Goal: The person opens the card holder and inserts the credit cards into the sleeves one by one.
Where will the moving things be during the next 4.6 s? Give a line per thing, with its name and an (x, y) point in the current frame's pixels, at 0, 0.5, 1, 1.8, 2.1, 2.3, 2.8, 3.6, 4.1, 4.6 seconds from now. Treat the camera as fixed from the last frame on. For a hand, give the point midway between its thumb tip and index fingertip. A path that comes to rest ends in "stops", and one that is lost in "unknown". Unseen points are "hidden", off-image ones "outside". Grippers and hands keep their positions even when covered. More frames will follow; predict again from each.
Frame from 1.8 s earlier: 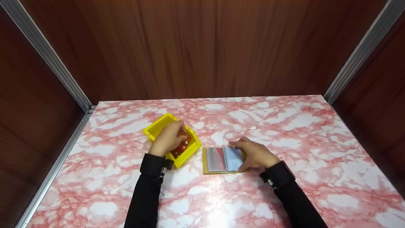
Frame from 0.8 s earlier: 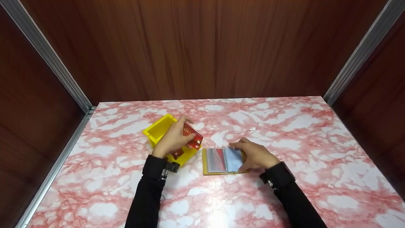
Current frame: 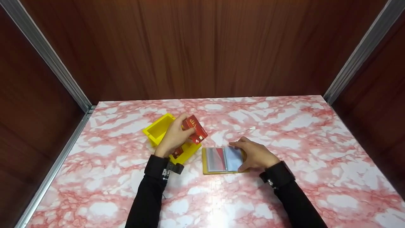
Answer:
red VIP card: (196, 129) (198, 133) (205, 140) (215, 146) (215, 147) (217, 147) (225, 153) (238, 144) (253, 137) (238, 145)
left hand: (198, 122) (199, 128) (207, 135) (217, 140) (218, 141) (221, 141) (229, 148) (219, 156) (218, 161) (218, 161)
right hand: (237, 156) (237, 156) (237, 156) (237, 156) (236, 149) (235, 132) (232, 140) (244, 134) (260, 128) (245, 133)

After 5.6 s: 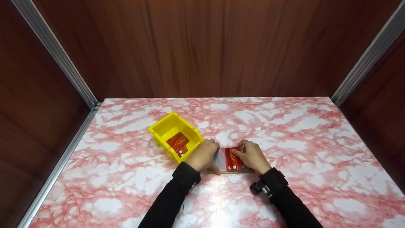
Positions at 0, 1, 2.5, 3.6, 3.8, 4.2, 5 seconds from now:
red VIP card: (234, 158) (232, 157) (225, 158) stops
right hand: (237, 148) (236, 151) (233, 155) (229, 157) (228, 158) (229, 154) (239, 155)

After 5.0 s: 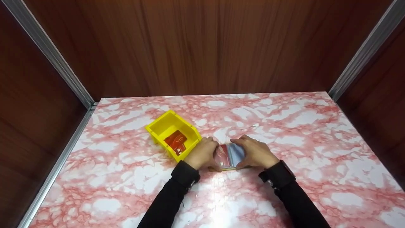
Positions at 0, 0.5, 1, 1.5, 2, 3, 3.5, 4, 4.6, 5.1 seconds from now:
red VIP card: (177, 139) (177, 139) (177, 139) (182, 139) (182, 138) (182, 129) (185, 126) (186, 122) (191, 126) (189, 124)
left hand: (224, 157) (224, 155) (188, 119) (184, 141) (185, 137) (185, 119) (187, 114) (190, 117) (194, 120) (190, 114)

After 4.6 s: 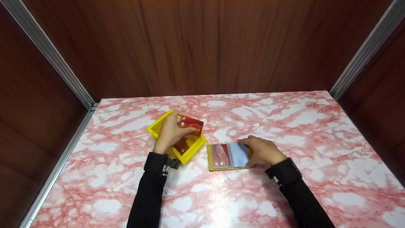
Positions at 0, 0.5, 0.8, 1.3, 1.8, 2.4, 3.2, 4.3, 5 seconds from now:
red VIP card: (191, 126) (189, 124) (194, 127) (203, 133) (215, 144) (224, 152) (226, 154) (233, 154) (236, 155)
left hand: (194, 121) (190, 114) (196, 119) (206, 126) (218, 136) (226, 144) (227, 147) (230, 147) (233, 149)

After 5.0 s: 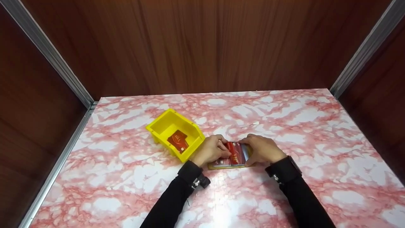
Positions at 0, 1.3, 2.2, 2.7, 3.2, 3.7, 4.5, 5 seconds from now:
left hand: (233, 147) (236, 155) (224, 153) (224, 152) (224, 152) (224, 151) (225, 154) (224, 155)
right hand: (245, 152) (244, 153) (246, 153) (243, 152) (238, 146) (239, 135) (228, 149) (239, 152)

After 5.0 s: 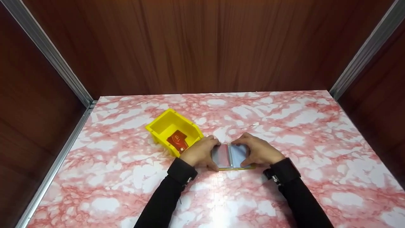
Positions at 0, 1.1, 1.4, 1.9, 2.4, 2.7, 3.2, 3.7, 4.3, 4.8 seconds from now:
red VIP card: (177, 138) (177, 138) (184, 141) (183, 143) (183, 144) (181, 139) (190, 134) (196, 134) (194, 130) (197, 130)
left hand: (224, 156) (185, 133) (184, 141) (189, 140) (188, 135) (187, 130) (197, 127) (199, 123) (199, 120) (202, 121)

